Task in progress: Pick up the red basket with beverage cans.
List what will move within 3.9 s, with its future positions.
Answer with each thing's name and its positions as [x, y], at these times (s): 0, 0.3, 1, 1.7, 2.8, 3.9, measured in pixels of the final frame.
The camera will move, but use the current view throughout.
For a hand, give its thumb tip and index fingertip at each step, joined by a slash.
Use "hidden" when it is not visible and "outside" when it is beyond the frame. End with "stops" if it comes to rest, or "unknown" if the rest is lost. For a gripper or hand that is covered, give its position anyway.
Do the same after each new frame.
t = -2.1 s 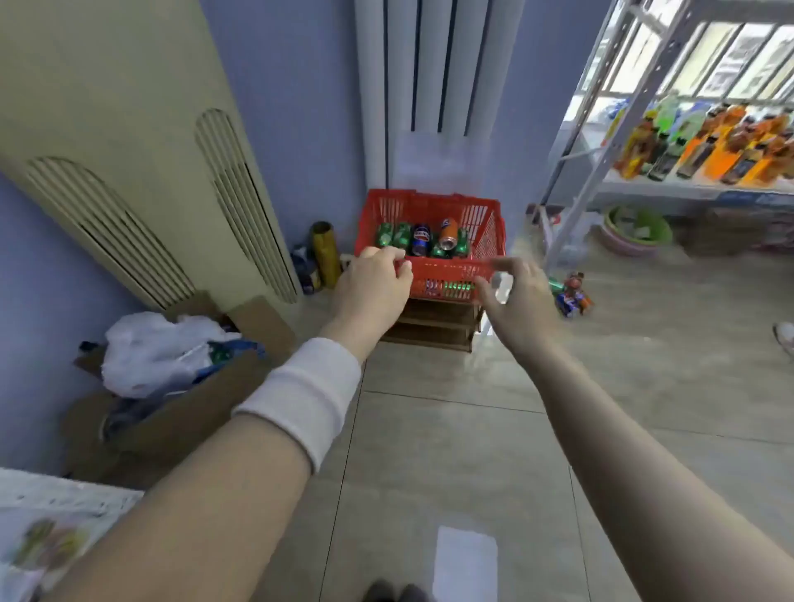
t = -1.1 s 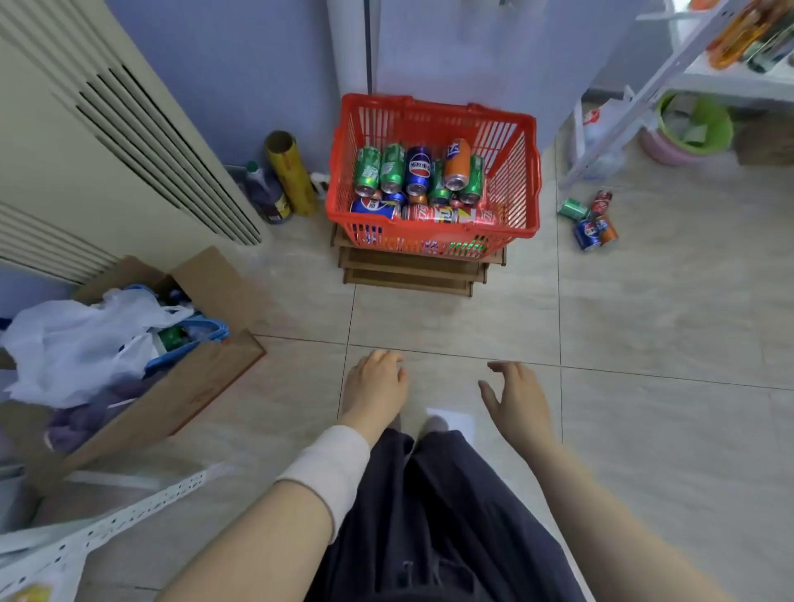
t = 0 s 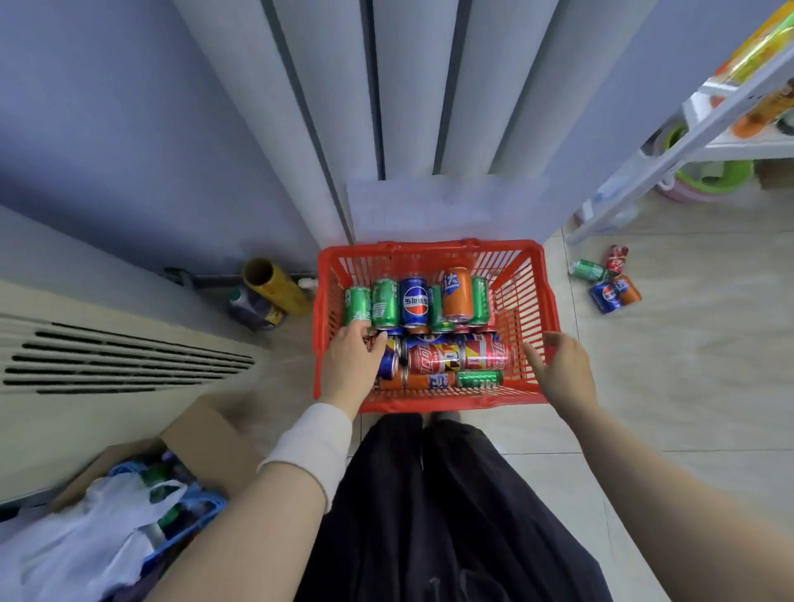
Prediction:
red plastic basket: [434, 325] [434, 325] [434, 328] [499, 372] outside outside
left hand: [382, 330]/[368, 321] [343, 309]/[320, 310] [328, 292]/[336, 311] [394, 284]/[390, 304] [757, 258]/[724, 283] outside
right hand: [519, 340]/[543, 334] [538, 302]/[566, 302] [543, 285]/[539, 306] [645, 359]/[626, 382] outside outside

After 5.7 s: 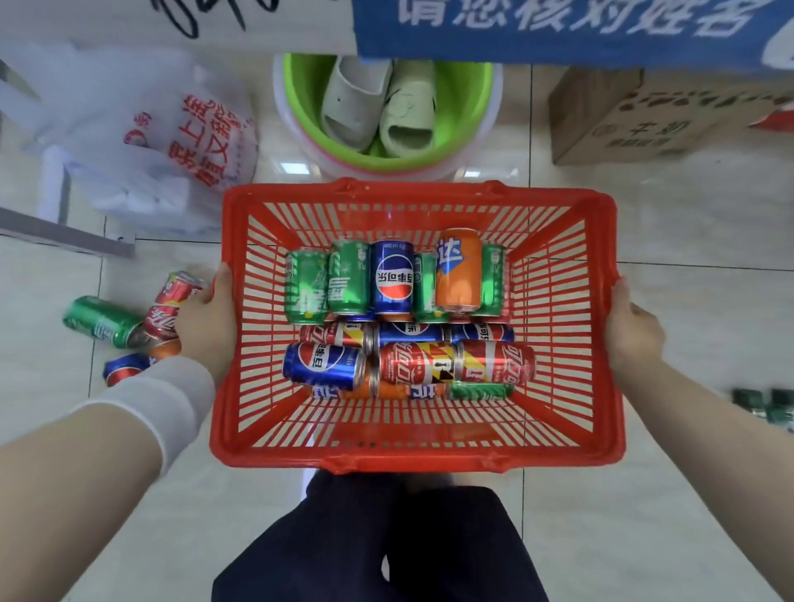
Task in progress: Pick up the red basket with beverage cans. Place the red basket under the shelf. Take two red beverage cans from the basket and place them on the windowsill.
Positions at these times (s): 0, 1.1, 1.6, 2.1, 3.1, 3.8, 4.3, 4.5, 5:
red plastic basket: [418, 325] [438, 322] [438, 322] [438, 322] [438, 322] [438, 322] [438, 322] [438, 322] hidden
red Coca-Cola can: [418, 364] [418, 364] [429, 362] [432, 381] hidden hidden hidden hidden hidden
left hand: [226, 257]/[246, 293] [414, 401]/[389, 358] [419, 386]/[411, 331] [441, 410]/[419, 348] unknown
right hand: [630, 274]/[598, 308] [540, 395]/[563, 338] [507, 383]/[501, 327] [502, 390]/[518, 330] unknown

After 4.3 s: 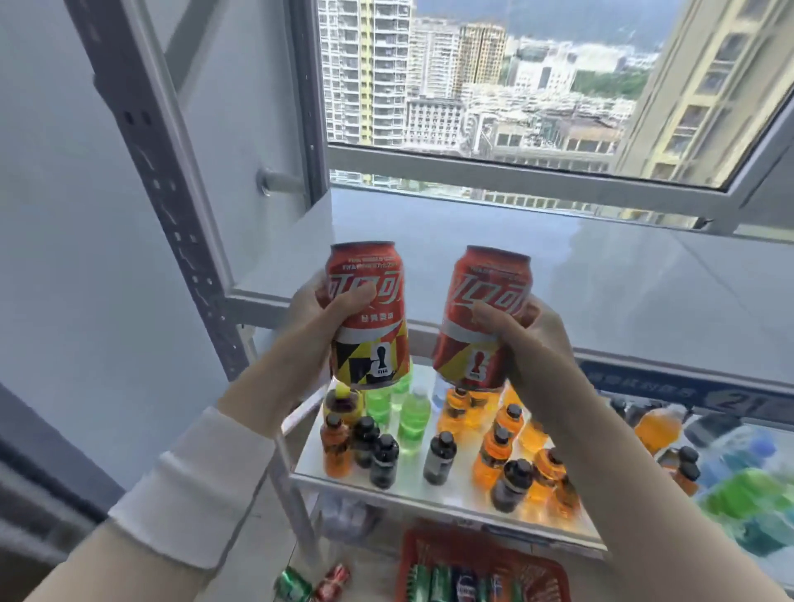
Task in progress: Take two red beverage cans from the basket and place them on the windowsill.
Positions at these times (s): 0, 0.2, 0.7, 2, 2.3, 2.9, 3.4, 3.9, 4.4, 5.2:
red Coca-Cola can: [367, 315] [367, 240] [366, 178] [354, 177] stops
red Coca-Cola can: [481, 318] [466, 254] [424, 185] [392, 175] stops
left hand: [389, 299]/[379, 279] [380, 222]/[370, 202] [373, 176]/[367, 148] [364, 197]/[346, 164] [362, 193]/[348, 164] [361, 192]/[345, 162] [359, 193]/[344, 162] [360, 192]/[343, 162] [362, 207]/[336, 176] [521, 361]/[516, 305]
right hand: [469, 315]/[471, 295] [454, 253]/[466, 234] [413, 192]/[433, 168] [384, 196]/[402, 172] [382, 195]/[399, 173] [380, 194]/[399, 172] [378, 193]/[398, 172] [379, 194]/[399, 172] [397, 212]/[428, 188] [575, 393]/[599, 336]

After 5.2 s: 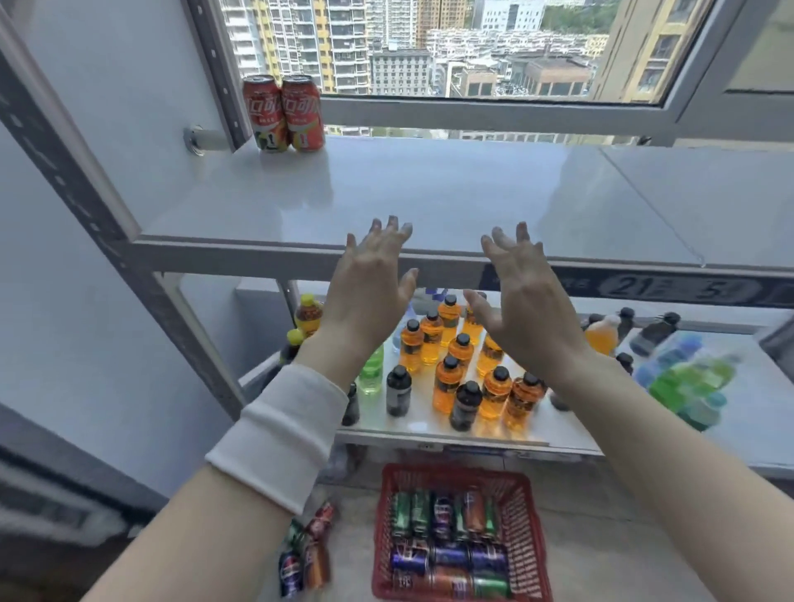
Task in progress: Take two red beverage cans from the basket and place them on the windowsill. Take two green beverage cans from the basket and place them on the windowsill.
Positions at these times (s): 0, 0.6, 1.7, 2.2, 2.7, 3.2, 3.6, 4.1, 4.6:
green Sprite can: [401, 514] [401, 514] [401, 514] [404, 508] [404, 510] [416, 514] [412, 520] [408, 525] [414, 531]
green Sprite can: [421, 511] [421, 511] [421, 511] [421, 509] [422, 513] [443, 511] [439, 505] [444, 519] [444, 530]
left hand: [413, 264]/[405, 212] [474, 474]/[473, 439] [417, 523]/[398, 510] [408, 519]/[390, 504] [408, 527]/[394, 509] [426, 529]/[405, 508] [419, 528]/[399, 521] [411, 528]/[394, 522] [420, 537]/[402, 526]
right hand: [464, 289]/[487, 234] [529, 507]/[540, 463] [446, 517]/[460, 492] [422, 534]/[414, 491] [425, 539]/[414, 496] [439, 539]/[441, 499] [431, 530]/[433, 492] [450, 547]/[437, 500] [449, 546]/[443, 513]

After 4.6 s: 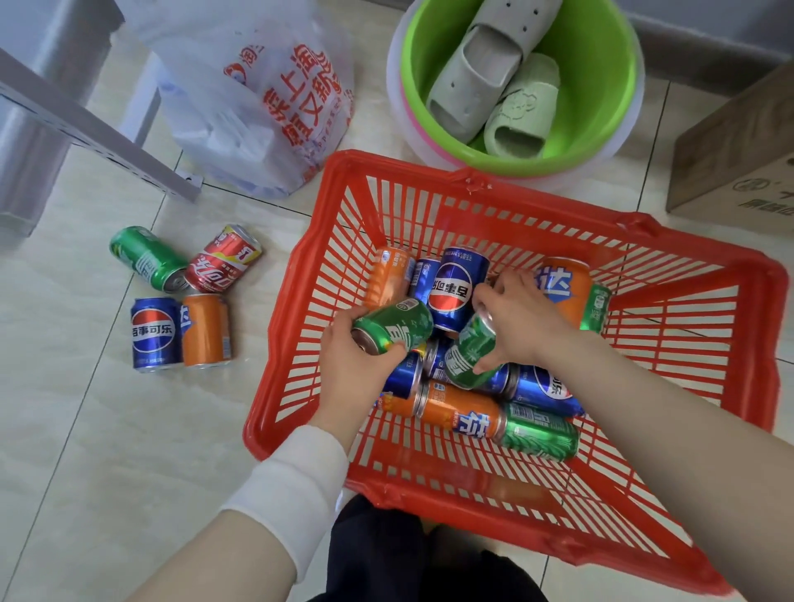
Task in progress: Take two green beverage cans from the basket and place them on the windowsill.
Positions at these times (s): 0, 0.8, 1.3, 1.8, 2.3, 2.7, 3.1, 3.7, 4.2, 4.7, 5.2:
green Sprite can: [393, 326] outside hidden hidden hidden hidden hidden hidden hidden hidden hidden
green Sprite can: [474, 350] [751, 544] hidden hidden hidden hidden hidden hidden hidden hidden hidden
left hand: [404, 343]/[368, 309] [376, 574]/[327, 368] unknown

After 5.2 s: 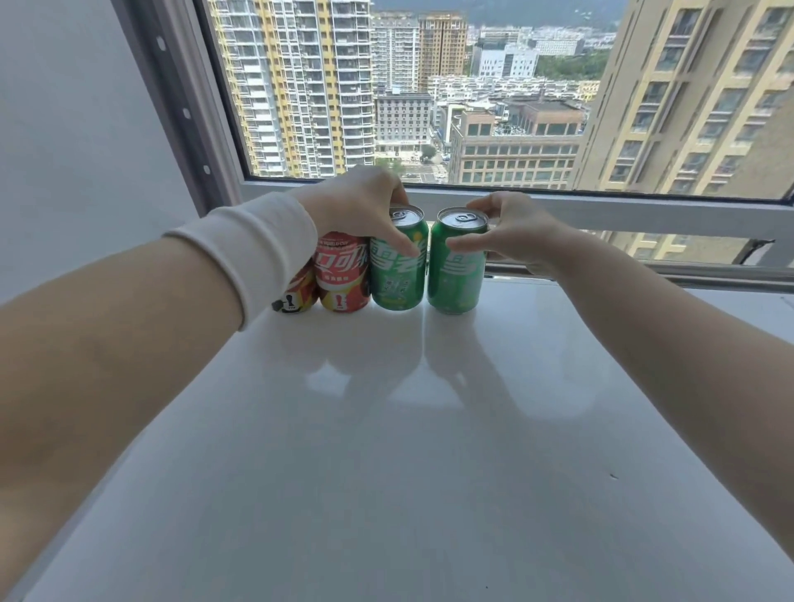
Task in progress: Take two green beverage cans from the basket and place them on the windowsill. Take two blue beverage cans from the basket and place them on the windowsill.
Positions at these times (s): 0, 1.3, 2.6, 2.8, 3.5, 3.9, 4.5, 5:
green Sprite can: [398, 258] [396, 262] [491, 452] [491, 452] hidden hidden hidden hidden
green Sprite can: [457, 261] [453, 259] [597, 462] [597, 462] hidden hidden hidden hidden
left hand: [420, 251]/[405, 211] [418, 257]/[406, 213] outside outside unknown
right hand: [446, 246]/[462, 211] [443, 250]/[466, 211] outside unknown

